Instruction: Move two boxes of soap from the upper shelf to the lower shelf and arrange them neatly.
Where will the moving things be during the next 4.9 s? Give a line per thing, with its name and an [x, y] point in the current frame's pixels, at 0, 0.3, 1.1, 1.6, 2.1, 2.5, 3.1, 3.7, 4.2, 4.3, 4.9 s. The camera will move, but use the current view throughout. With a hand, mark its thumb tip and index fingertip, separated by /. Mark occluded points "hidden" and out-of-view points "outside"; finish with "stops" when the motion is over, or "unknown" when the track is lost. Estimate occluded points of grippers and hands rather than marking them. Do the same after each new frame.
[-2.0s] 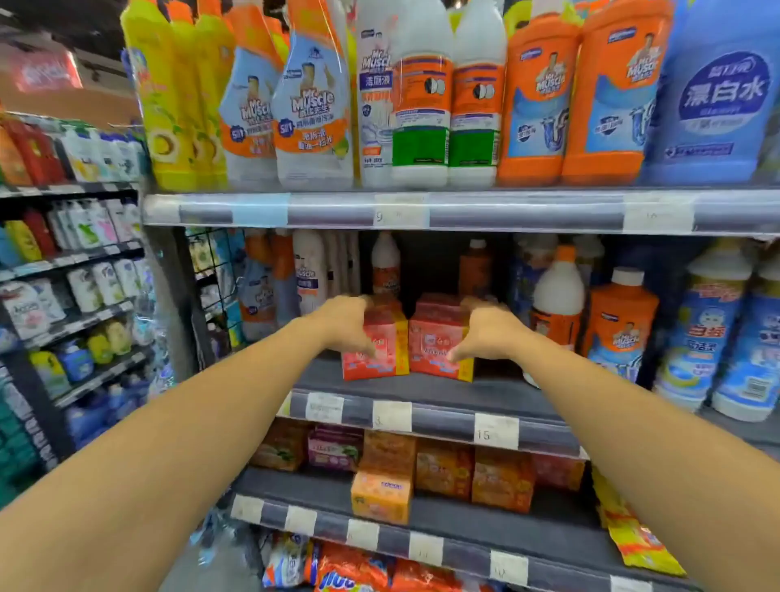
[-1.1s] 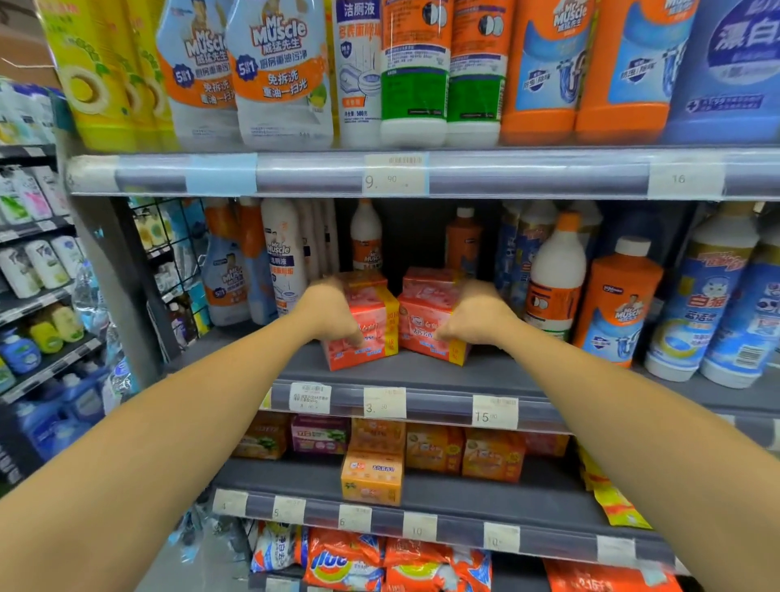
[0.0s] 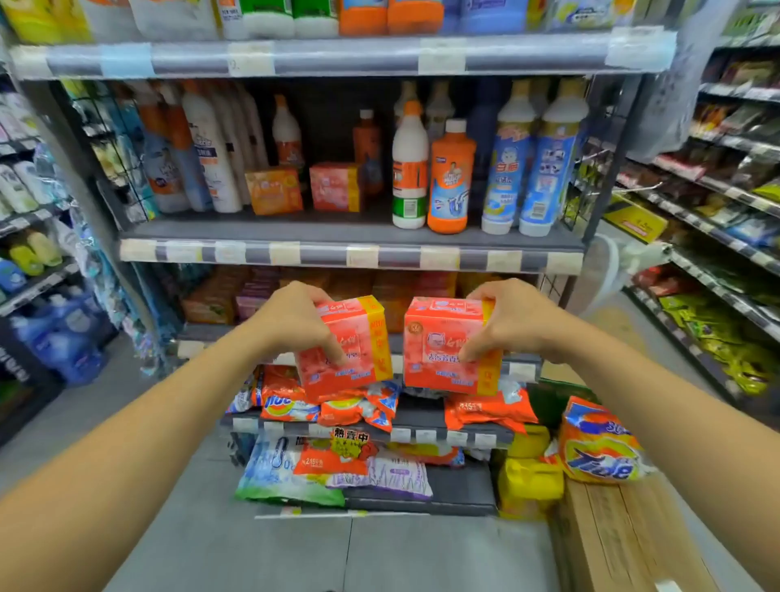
pink soap box with yellow edge: [345, 345] [376, 378] [393, 330] [392, 324] [405, 327] [418, 343] [448, 301] [432, 271] [435, 270] [435, 269] [431, 282]
pink soap box with yellow edge: [451, 345] [467, 376] [437, 315] stops
left hand: [349, 367]/[338, 326] [375, 398]/[368, 358] [390, 352]/[385, 329] [390, 351]/[386, 328] [401, 352]/[398, 325] [416, 361]/[419, 328] [413, 311]/[402, 286] [412, 320]/[406, 291] [412, 321]/[406, 291] [412, 321]/[406, 291] [397, 348]/[390, 330]
right hand: [456, 362]/[463, 319] [473, 387]/[474, 345] [438, 327]/[459, 328] [441, 318]/[446, 304] [437, 318]/[436, 306] [424, 357]/[427, 329] [453, 305]/[459, 299] [437, 280]/[445, 264] [432, 278]/[456, 258] [431, 280]/[457, 259] [428, 344]/[429, 328]

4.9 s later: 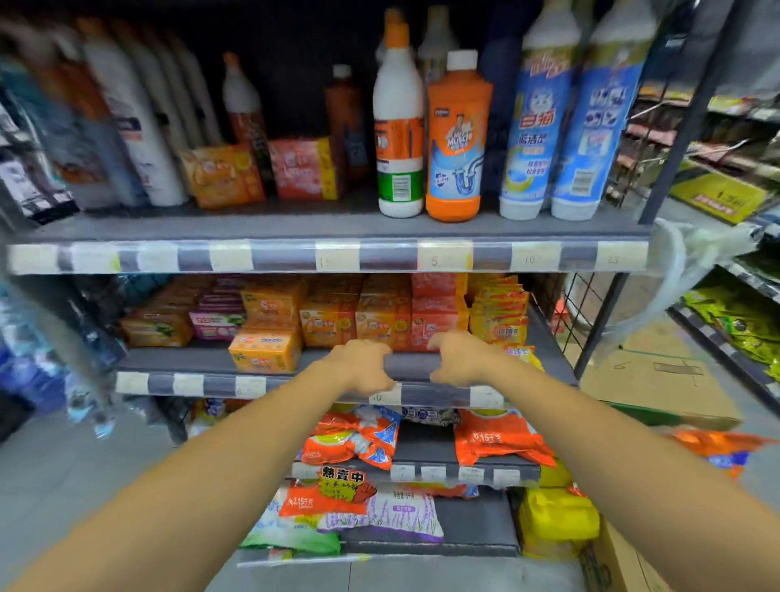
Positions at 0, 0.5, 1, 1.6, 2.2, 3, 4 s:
orange soap box: [223, 175] [223, 175] [223, 175] [229, 174] [240, 182] [210, 165] [349, 464]
pink soap box with yellow edge: [305, 167] [305, 167] [305, 167] [306, 167] [320, 179] [337, 161] [501, 464]
left hand: [392, 381]/[384, 355] [311, 381]/[307, 351] [214, 217]/[222, 205] [213, 170]/[220, 138] [227, 192]/[229, 164] [187, 176]/[204, 146] [336, 498]/[344, 434]
right hand: [434, 374]/[434, 351] [374, 375]/[371, 336] [288, 215]/[300, 185] [303, 163]/[311, 139] [306, 184]/[323, 161] [315, 167]/[352, 150] [515, 491]/[501, 436]

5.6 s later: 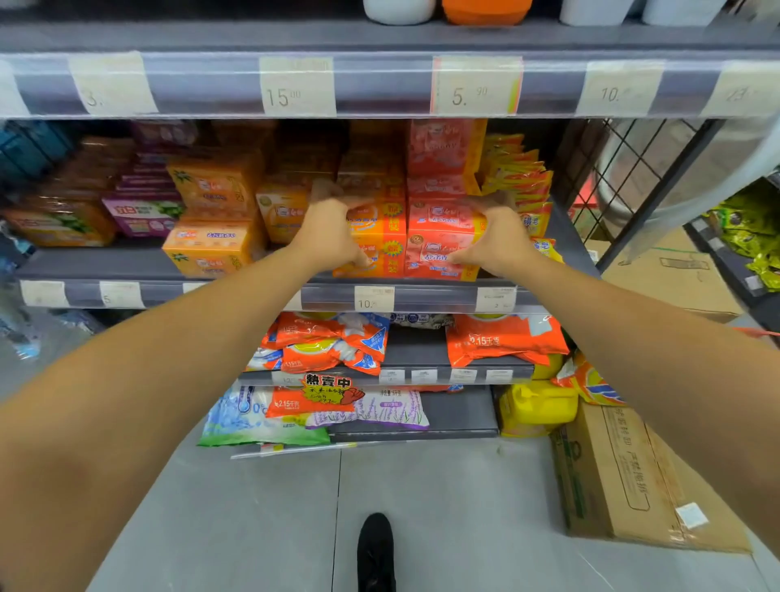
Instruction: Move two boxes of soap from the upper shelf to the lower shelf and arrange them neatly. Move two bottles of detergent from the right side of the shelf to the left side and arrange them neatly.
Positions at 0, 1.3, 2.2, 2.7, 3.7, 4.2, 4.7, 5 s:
pink soap box with yellow edge: [445, 146] [446, 147] [457, 174] [455, 178] stops
left hand: [373, 267]/[345, 230] [404, 168]/[424, 153] [405, 253]/[381, 214] [399, 246]/[381, 214] [383, 303]/[382, 235] [303, 476]/[292, 394] outside unknown
right hand: [441, 259]/[459, 203] [485, 143]/[477, 142] [457, 214]/[461, 194] [455, 219]/[465, 190] [455, 298]/[463, 288] [378, 442]/[385, 381] outside/[95, 353] unknown

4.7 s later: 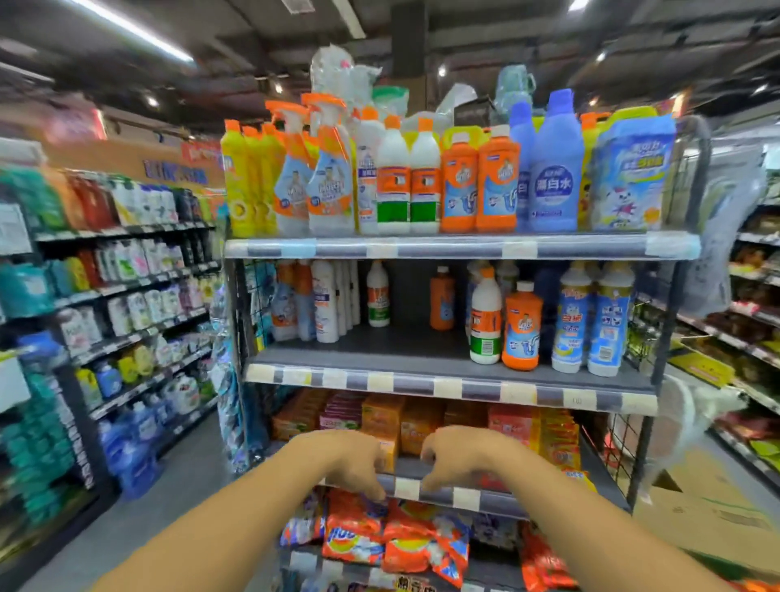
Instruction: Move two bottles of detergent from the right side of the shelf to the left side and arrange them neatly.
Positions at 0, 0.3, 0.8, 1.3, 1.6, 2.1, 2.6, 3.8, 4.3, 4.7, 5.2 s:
white bottle with orange cap and orange-green label: [485, 316] [485, 316] [485, 316] [485, 316] [485, 316] [487, 312] [486, 315] [376, 307] [364, 307] [365, 305] [370, 303]
orange drain cleaner bottle with white cap: [522, 326] [522, 326] [522, 326] [522, 326] [522, 326] [521, 322] [522, 325] [447, 308] [444, 307] stops
left hand: [388, 491]/[379, 463] [361, 464]/[368, 435] [377, 459]/[385, 430] [446, 393]/[444, 380] [478, 359]/[475, 340] [494, 338]/[474, 318] [503, 336]/[481, 320] [392, 321]/[377, 311] [379, 323]/[367, 313] [382, 320]/[367, 309] [387, 317]/[372, 307]
right hand: [418, 483]/[434, 467] [397, 461]/[413, 447] [417, 455]/[440, 438] [496, 386]/[517, 378] [512, 355]/[533, 341] [501, 337]/[531, 331] [500, 340]/[531, 331] [430, 321]/[452, 310] [426, 319]/[452, 306] [426, 331]/[440, 321] [406, 358]/[426, 365]

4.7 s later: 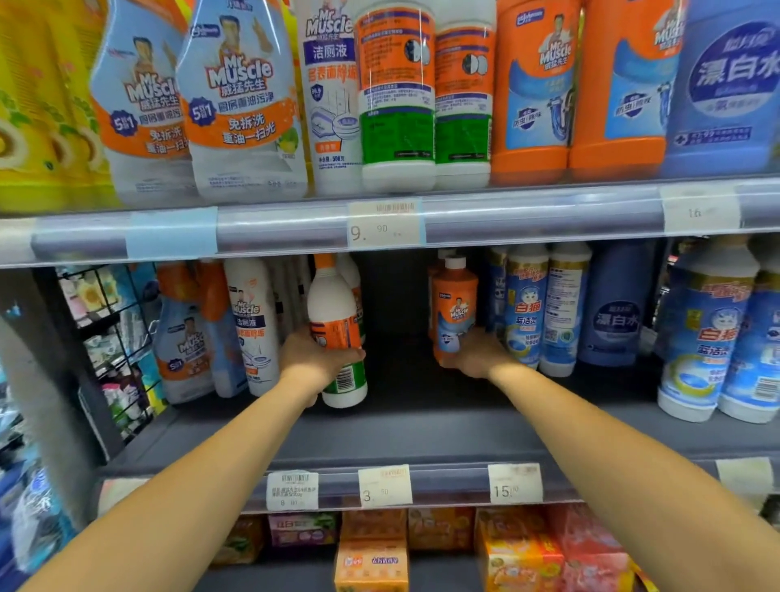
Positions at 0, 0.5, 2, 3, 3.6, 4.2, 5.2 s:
white bottle with orange cap and orange-green label: [335, 331] [341, 323] [339, 303] [350, 310] stops
blue and white detergent bottle: [707, 331] [707, 331] [707, 331] [707, 331] [706, 329] [698, 337] [548, 337]
blue and white detergent bottle: [758, 342] [758, 342] [758, 342] [758, 342] [768, 329] [766, 332] [598, 324]
left hand: [365, 351]/[337, 335] [371, 342]/[342, 324] [367, 338]/[329, 316] [602, 438]/[577, 416] [743, 362]/[669, 326] [729, 371]/[665, 336] [567, 358]/[528, 332]
right hand: [438, 358]/[453, 338] [431, 435]/[453, 427] [425, 449]/[448, 410] [723, 439]/[707, 417] [734, 351]/outside [731, 360]/[779, 345] [577, 348]/[595, 328]

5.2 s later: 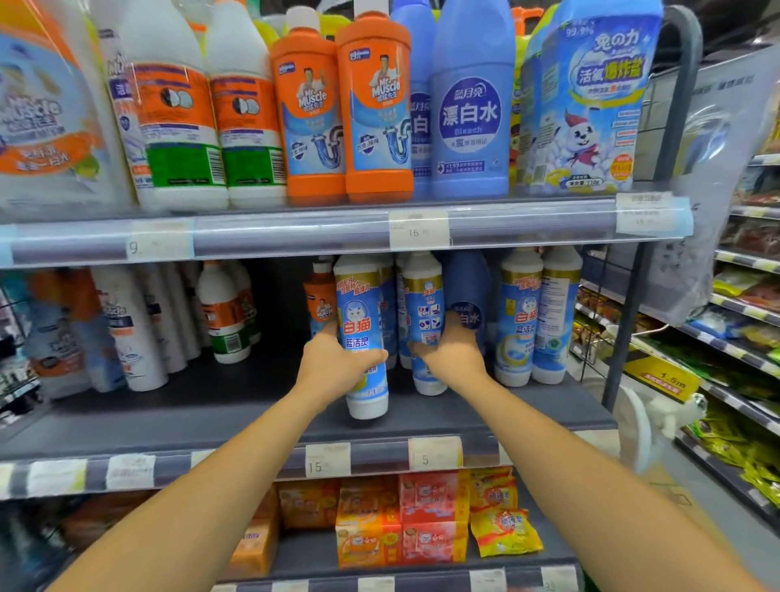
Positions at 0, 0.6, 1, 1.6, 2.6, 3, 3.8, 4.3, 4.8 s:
blue and white detergent bottle: [362, 334] [360, 335] [364, 334] [367, 321] [380, 318] stops
blue and white detergent bottle: [518, 317] [518, 317] [518, 317] [518, 317] [518, 317] [518, 317] [518, 317] [517, 320] [490, 342]
blue and white detergent bottle: [556, 315] [556, 315] [556, 315] [556, 315] [556, 315] [556, 315] [556, 315] [557, 315] [540, 338]
left hand: [384, 352]/[358, 329] [384, 353]/[359, 329] [388, 353]/[361, 328] [392, 338]/[362, 318] [399, 366]/[379, 346] [426, 370]/[418, 355] [534, 343]/[511, 324] [539, 346]/[511, 323] [515, 374]/[487, 342]
right hand: [409, 344]/[432, 326] [401, 338]/[427, 322] [401, 346]/[425, 328] [433, 434]/[444, 393] [434, 434]/[445, 394] [474, 417]/[479, 410] [531, 331]/[562, 308] [533, 334]/[560, 309] [514, 345]/[538, 325]

